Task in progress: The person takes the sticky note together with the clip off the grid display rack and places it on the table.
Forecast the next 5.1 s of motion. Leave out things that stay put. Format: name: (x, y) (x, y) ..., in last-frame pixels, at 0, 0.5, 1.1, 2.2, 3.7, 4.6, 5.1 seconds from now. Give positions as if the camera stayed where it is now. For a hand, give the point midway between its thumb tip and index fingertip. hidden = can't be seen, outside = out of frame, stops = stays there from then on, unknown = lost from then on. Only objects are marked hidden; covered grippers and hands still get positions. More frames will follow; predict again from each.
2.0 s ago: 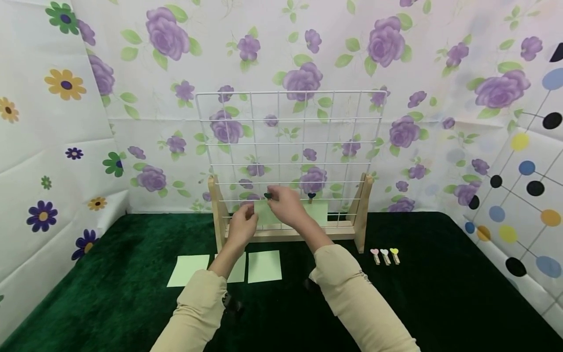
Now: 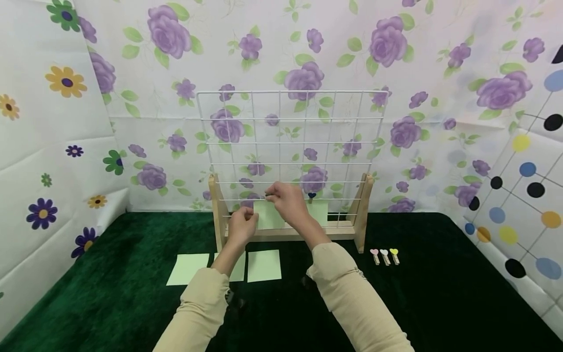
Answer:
light green sticky note: (268, 215) (266, 219) (265, 224) (284, 252) (302, 260) stops
green heart clothespin: (267, 197) (263, 194) (278, 214) (353, 241) (405, 256) stops
left hand: (254, 213) (250, 215) (250, 222) (268, 247) (284, 252) (267, 235) (271, 228)
right hand: (264, 194) (258, 191) (272, 210) (344, 235) (395, 249) (394, 237) (371, 228)

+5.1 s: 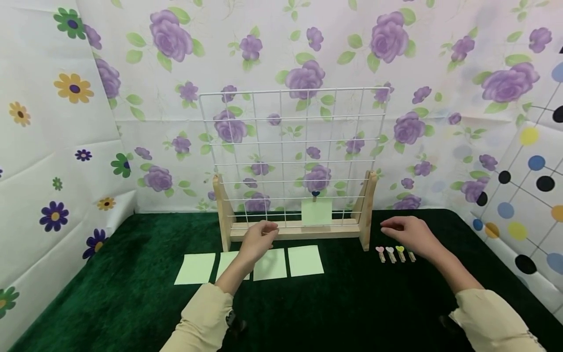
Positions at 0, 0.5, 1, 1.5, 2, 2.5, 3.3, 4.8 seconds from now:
light green sticky note: (317, 211) (317, 211) (317, 211) (317, 211) (318, 213) (318, 212) (316, 212) (318, 231)
blue heart clothespin: (316, 196) (316, 196) (316, 196) (315, 197) (315, 197) (315, 196) (314, 195) (327, 198)
left hand: (275, 226) (289, 219) (297, 215) (300, 215) (303, 211) (303, 212) (302, 212) (302, 229)
right hand: (375, 226) (345, 212) (322, 194) (309, 187) (308, 188) (306, 191) (307, 192) (321, 196)

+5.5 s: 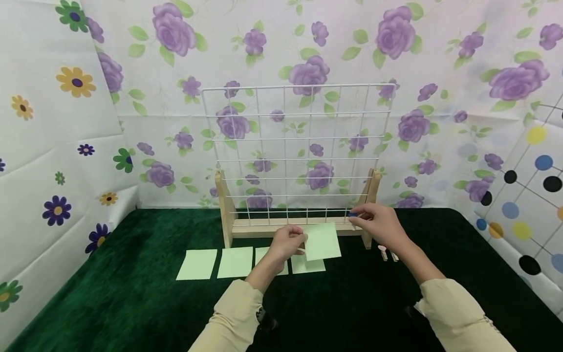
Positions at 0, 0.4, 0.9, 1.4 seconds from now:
light green sticky note: (322, 242) (333, 249) (340, 250) (343, 256)
blue heart clothespin: (353, 220) (378, 231) (411, 238) (422, 249)
left hand: (302, 233) (313, 239) (320, 240) (323, 246)
right hand: (345, 216) (369, 223) (399, 229) (412, 241)

